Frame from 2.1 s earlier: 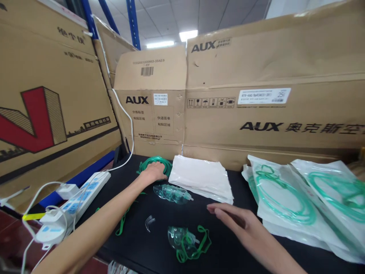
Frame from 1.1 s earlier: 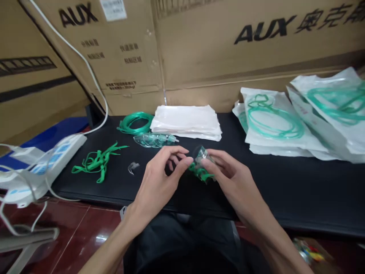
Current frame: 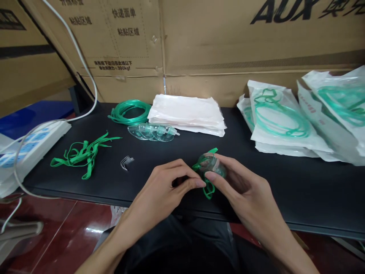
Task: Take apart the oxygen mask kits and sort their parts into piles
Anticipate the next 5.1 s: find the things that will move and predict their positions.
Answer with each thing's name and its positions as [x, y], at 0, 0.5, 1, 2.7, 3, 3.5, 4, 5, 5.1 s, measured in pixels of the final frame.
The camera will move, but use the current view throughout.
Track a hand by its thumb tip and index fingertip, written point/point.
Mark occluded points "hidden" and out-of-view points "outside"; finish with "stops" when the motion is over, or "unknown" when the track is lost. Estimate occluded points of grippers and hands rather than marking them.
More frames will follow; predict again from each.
clear green oxygen mask: [210, 167] [211, 167] [216, 164] hidden [223, 161] [207, 164] [195, 161] [213, 162] [213, 163]
green elastic strap: [206, 181] [204, 178] [203, 168] [73, 125] [81, 137] hidden hidden hidden hidden
metal nose clip: hidden hidden hidden hidden hidden hidden [193, 163] [204, 163] [203, 164]
left hand: [205, 180]/[205, 187] [207, 183]/[201, 190] [197, 168]/[194, 178] [63, 99]/[77, 118] [80, 125]/[83, 130] [207, 168]/[209, 171] [193, 159]/[198, 169] [200, 169]/[203, 172] [199, 169]/[202, 174]
right hand: [205, 173]/[205, 158] [207, 171]/[204, 156] [217, 164]/[211, 150] unknown

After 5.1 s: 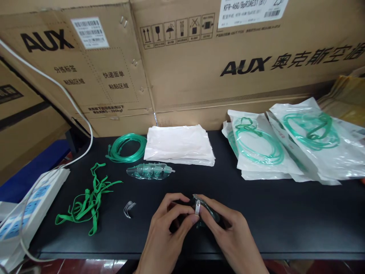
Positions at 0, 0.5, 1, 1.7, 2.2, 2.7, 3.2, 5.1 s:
clear green oxygen mask: [204, 211] [198, 214] [200, 227] [202, 234] [197, 228] [193, 202] [168, 170] hidden
metal nose clip: [197, 208] [195, 210] [191, 219] [188, 230] [171, 229] [130, 213] hidden hidden
left hand: [194, 214]/[198, 217] [192, 217]/[195, 221] [190, 223]/[195, 210] [188, 239]/[194, 218] [170, 234]/[177, 217] [133, 217]/[137, 204] [147, 175]/[153, 163] [243, 132]/[236, 131]
right hand: [197, 206]/[190, 193] [197, 214]/[185, 199] [194, 212]/[187, 217] [198, 244]/[189, 225] [194, 231]/[187, 215] [193, 207]/[186, 192] [173, 171]/[165, 160] unknown

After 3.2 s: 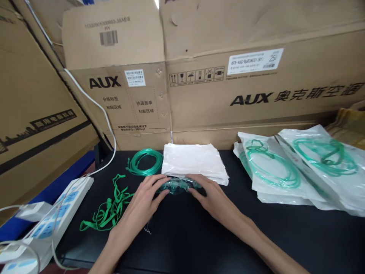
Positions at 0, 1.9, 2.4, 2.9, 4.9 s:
white and clear packaging pouch: [270, 164] [272, 167] [267, 165] [233, 162] [199, 161]
coiled green oxygen tubing: [273, 167] [272, 170] [266, 168] [234, 165] hidden
green elastic strap: hidden [267, 148] [265, 145] [230, 143] hidden
left hand: [166, 189]/[171, 178] [254, 153]/[248, 152] [253, 148]/[246, 147] [212, 154]/[208, 153] [202, 167]/[198, 154]

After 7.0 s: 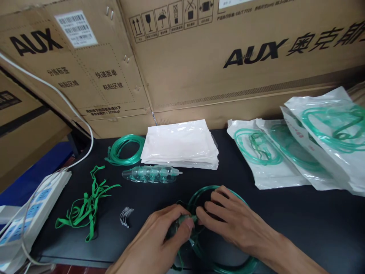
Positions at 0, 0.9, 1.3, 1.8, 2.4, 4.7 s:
coiled green oxygen tubing: [222, 230] [230, 237] [244, 251] [189, 199] [125, 152] [125, 152]
clear green oxygen mask: [182, 228] [153, 220] [153, 220] [153, 220] [153, 220] [199, 236]
green elastic strap: [181, 240] [160, 245] [149, 248] [149, 248] [149, 248] [189, 263]
left hand: [191, 216]/[194, 227] [208, 208]/[205, 190] [230, 234]/[226, 230] [153, 175]/[159, 169] [97, 147]/[100, 143] [184, 227]/[184, 219]
right hand: [206, 213]/[195, 212] [273, 265]/[251, 243] unknown

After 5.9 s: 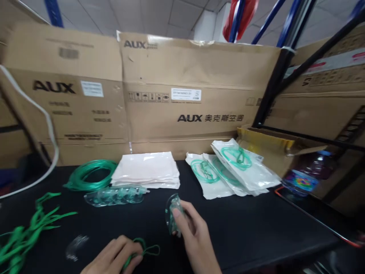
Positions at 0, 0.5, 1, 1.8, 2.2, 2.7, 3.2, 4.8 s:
clear green oxygen mask: [174, 214] [172, 218] [159, 230] [158, 233] [161, 230] [160, 233] [161, 245] [157, 198]
metal nose clip: hidden hidden [153, 219] [152, 234] [154, 229] [155, 231] [153, 242] hidden
right hand: [175, 207]/[172, 206] [168, 212]/[166, 206] [156, 234]/[154, 209] [157, 235]/[150, 219] [157, 231]/[151, 219] [157, 231]/[151, 220] [154, 229]/[148, 227] [153, 201]/[157, 189]

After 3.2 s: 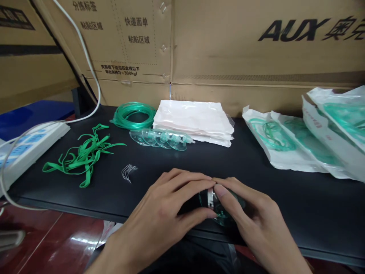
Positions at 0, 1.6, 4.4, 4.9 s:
clear green oxygen mask: [221, 204] [212, 152] [188, 145] [188, 145]
bagged oxygen mask kit: [345, 122] [345, 122] [345, 122] outside
left hand: [214, 210]/[218, 186] [148, 158]/[152, 144] unknown
right hand: [212, 185]/[201, 180] [208, 155]/[211, 142] outside outside

